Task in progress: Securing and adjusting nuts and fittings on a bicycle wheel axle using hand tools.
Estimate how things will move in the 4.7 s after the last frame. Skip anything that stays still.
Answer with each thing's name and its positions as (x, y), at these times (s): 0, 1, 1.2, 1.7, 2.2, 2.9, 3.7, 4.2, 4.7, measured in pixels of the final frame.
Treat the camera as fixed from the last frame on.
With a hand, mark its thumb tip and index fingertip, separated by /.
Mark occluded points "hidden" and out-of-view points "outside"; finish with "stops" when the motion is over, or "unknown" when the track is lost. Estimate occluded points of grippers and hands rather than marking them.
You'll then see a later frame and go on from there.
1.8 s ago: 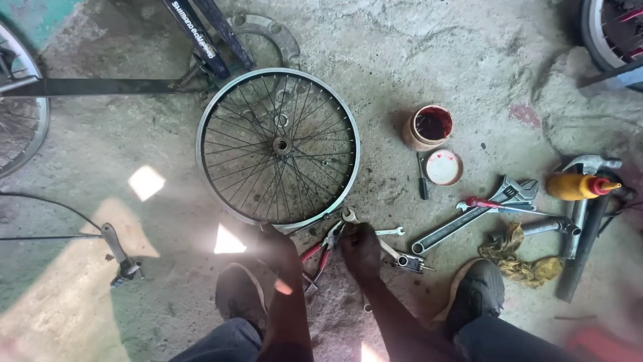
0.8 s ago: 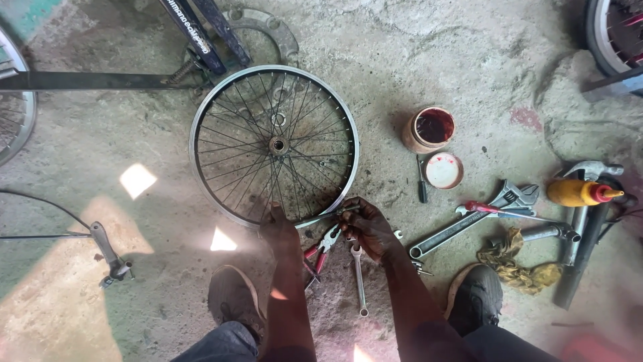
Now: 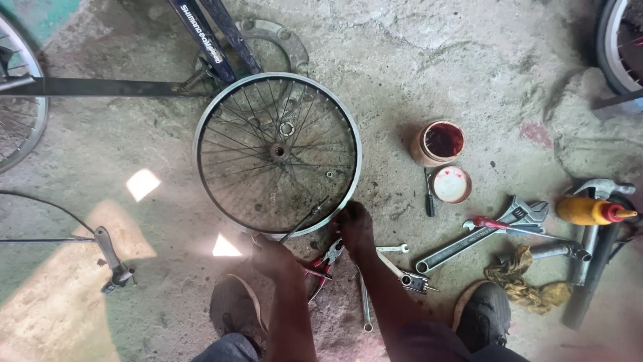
steel axle rod with cone nut: (304, 219) (307, 217) (315, 198) (328, 159) (340, 258) (377, 212) (125, 33) (179, 73) (282, 136)
flat red-handled cone wrench: (313, 273) (319, 267) (325, 249) (312, 272) (265, 353) (305, 298) (164, 200) (157, 169) (245, 198)
small axle nut: hidden hidden (369, 175) (463, 210) (555, 271) outside hidden hidden hidden
left hand: (260, 232)/(262, 237) (255, 227)/(271, 233) (264, 215)/(281, 215) (206, 138)/(229, 160) (154, 162)/(178, 237) (253, 159)/(269, 164) outside (14, 38)/(68, 78) (219, 135)/(227, 141)
right hand: (341, 211)/(338, 209) (353, 177)/(353, 170) (373, 182)/(370, 171) (456, 230)/(465, 187) (558, 282)/(565, 270) outside (596, 125)/(571, 130) (450, 165)/(445, 169) (543, 215)/(547, 203)

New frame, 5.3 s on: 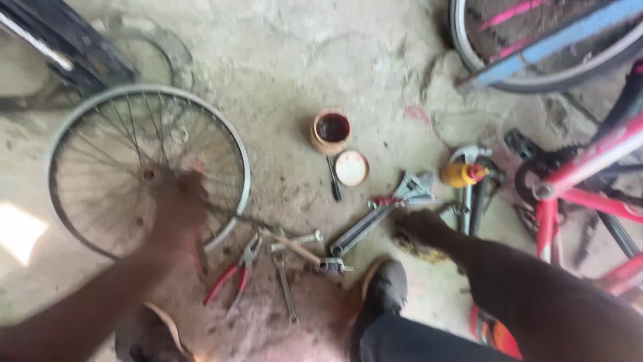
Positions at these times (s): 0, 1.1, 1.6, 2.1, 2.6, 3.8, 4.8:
steel axle rod with cone nut: (246, 220) (308, 246) (300, 230) (340, 228) (323, 233) (240, 183) (232, 174)
flat red-handled cone wrench: (199, 256) (287, 282) (290, 268) (326, 269) (311, 275) (249, 228) (247, 223)
small black screwdriver: (335, 185) (335, 185) (335, 185) (335, 185) (335, 185) (326, 162) (357, 195)
large adjustable wrench: (380, 214) (382, 217) (377, 200) (453, 196) (436, 194) stops
red-handled screwdriver: (389, 202) (437, 200) (400, 212) (457, 246) hidden (432, 228) (432, 228)
blue-handled cone wrench: hidden (380, 208) (380, 208) (380, 208) (394, 209) (414, 192) (414, 192)
dirty yellow rag: (420, 241) hidden (466, 289) (466, 289) (466, 289) hidden hidden
left hand: (197, 194)/(195, 179) (263, 220)/(274, 243) (251, 213)/(264, 232) (298, 204)/(308, 224) (278, 212)/(291, 233) (196, 181)/(205, 189) (176, 183)/(194, 192)
right hand: (405, 230)/(406, 226) (386, 204)/(384, 199) (391, 221)/(393, 215) (440, 203)/(449, 204) (411, 209)/(414, 202) (317, 180)/(323, 174) (321, 140)/(351, 117)

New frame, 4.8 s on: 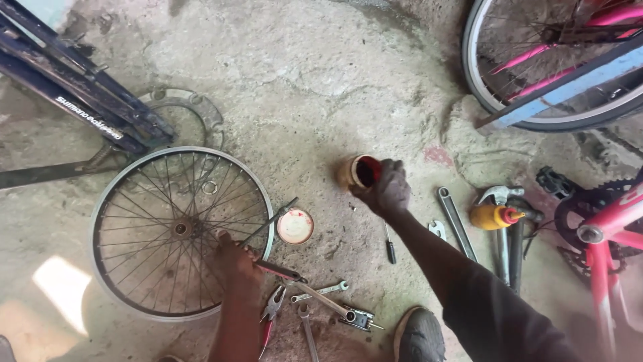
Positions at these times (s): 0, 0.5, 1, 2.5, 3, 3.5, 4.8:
steel axle rod with cone nut: (267, 223) (260, 221) (263, 220) (282, 223) (286, 225) (264, 231) (263, 279)
flat red-handled cone wrench: (280, 271) (273, 268) (279, 268) (286, 270) (289, 272) (266, 282) (279, 332)
jar of red grease: (360, 173) (435, 183) (424, 186) stops
round white jar lid: (294, 226) (294, 226) (319, 232) (438, 187) (445, 175) (440, 185) (431, 187)
left hand: (217, 232)/(233, 241) (212, 234)/(227, 242) (211, 231)/(226, 240) (234, 230)/(243, 237) (236, 231)/(249, 239) (211, 236)/(226, 246) (214, 300)/(227, 300)
right hand: (351, 190)/(380, 168) (410, 185)/(460, 167) (335, 246)/(335, 239) (419, 186)/(451, 178) (429, 178)/(454, 173) (432, 177)/(465, 163) (420, 187)/(458, 185)

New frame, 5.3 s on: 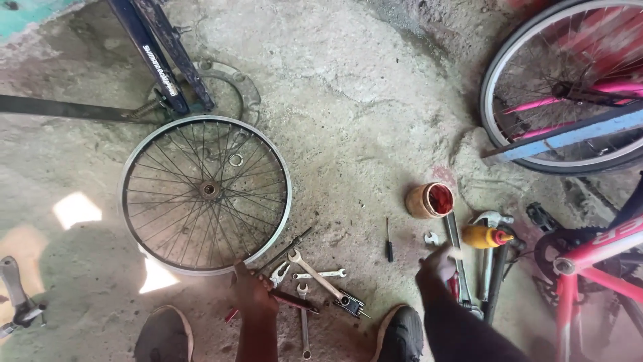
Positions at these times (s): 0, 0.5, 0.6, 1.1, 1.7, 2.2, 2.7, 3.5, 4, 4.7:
steel axle rod with cone nut: (284, 250) (228, 259) (222, 262) (227, 259) (227, 253) (228, 257) (221, 262) (201, 245) (217, 238) (267, 199)
flat red-handled cone wrench: (293, 301) (257, 301) (254, 305) (255, 298) (260, 294) (254, 302) (242, 310) (225, 295) (234, 290) hidden
round white jar lid: (452, 254) (425, 252) stops
small black screwdriver: (389, 245) (392, 238) (392, 249) (369, 245) (359, 250) stops
long combination wrench: (318, 277) (318, 277) (318, 277) (318, 277) (314, 272) (311, 285) (283, 259) (261, 260) stops
small open-ended wrench: (321, 274) (321, 274) (321, 274) (321, 274) (313, 289) (302, 295) hidden hidden hidden hidden
medium combination wrench: (304, 323) (304, 323) (304, 323) (304, 323) (304, 323) (304, 323) (269, 310) (237, 298) hidden hidden
black folding multi-tool: (350, 304) (350, 304) (350, 304) (350, 304) (364, 297) (356, 311) (356, 311) (299, 295) (264, 302) (240, 348)
left hand: (237, 263)/(247, 267) (184, 289)/(197, 291) (189, 286)/(197, 298) (205, 308)/(201, 307) (194, 308)/(191, 314) (192, 303)/(192, 305) (217, 327)/(185, 315) (124, 273)/(150, 273) (154, 272)/(173, 272) (156, 130)/(178, 151)
right hand: (456, 235)/(439, 242) (393, 248)/(407, 243) (390, 257)/(400, 243) (366, 251)/(377, 255) (321, 292)/(328, 281) (303, 307)/(316, 302) (276, 275)/(283, 283) (202, 282)/(213, 309) (273, 290)/(283, 294) (372, 188)/(340, 220)

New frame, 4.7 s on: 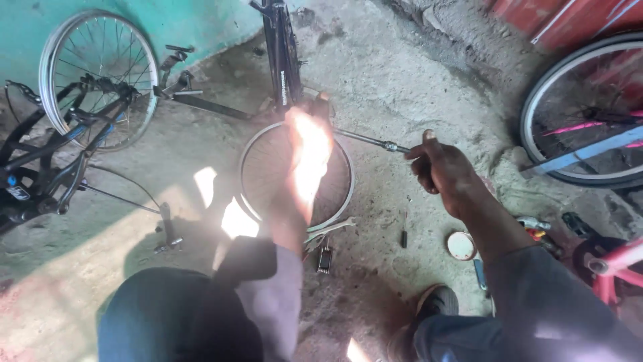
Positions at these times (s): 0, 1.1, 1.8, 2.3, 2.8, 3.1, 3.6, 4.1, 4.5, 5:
steel axle rod with cone nut: (369, 140) (358, 173) (331, 142) (345, 155) (346, 155) (351, 155) (361, 156) (361, 166) (371, 163) (363, 162)
flat red-handled cone wrench: hidden (327, 210) (302, 186) (308, 191) (309, 198) (312, 201) (325, 189) (324, 202) (322, 205) (318, 205)
small axle nut: hidden hidden (401, 172) (401, 164) (401, 163) (410, 162) (421, 167) (423, 171) (430, 172) (419, 175)
left hand: (322, 99)/(324, 114) (306, 134)/(310, 154) (273, 103)/(288, 123) (288, 111)/(299, 132) (290, 117)/(299, 135) (292, 120)/(301, 137) (305, 116)/(310, 140) (308, 167)/(299, 139) (316, 127)/(322, 146) (306, 117)/(314, 145)
right hand: (429, 132)/(408, 155) (413, 166)/(392, 190) (408, 167)/(398, 163) (407, 164)/(403, 160) (394, 171)/(399, 157) (402, 170)/(407, 155) (419, 177)/(413, 164) (428, 168)/(417, 163) (429, 185)/(425, 172) (426, 154)/(421, 197)

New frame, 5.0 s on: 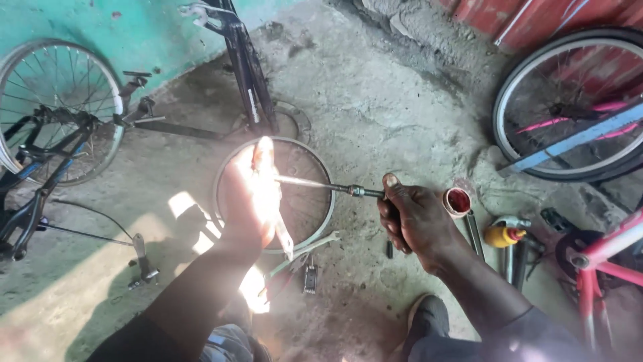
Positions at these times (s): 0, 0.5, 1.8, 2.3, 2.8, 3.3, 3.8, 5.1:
left hand: (263, 144)/(273, 173) (264, 147)/(268, 171) (256, 146)/(270, 160) (249, 142)/(265, 164) (249, 141)/(265, 164) (251, 139)/(267, 159) (254, 146)/(271, 163) (257, 150)/(268, 171)
right hand: (391, 173)/(389, 217) (379, 194)/(375, 198) (385, 183)/(375, 200) (375, 201)/(380, 181) (375, 200)/(381, 180) (378, 194)/(375, 185) (392, 178)/(375, 194) (374, 198)/(376, 180)

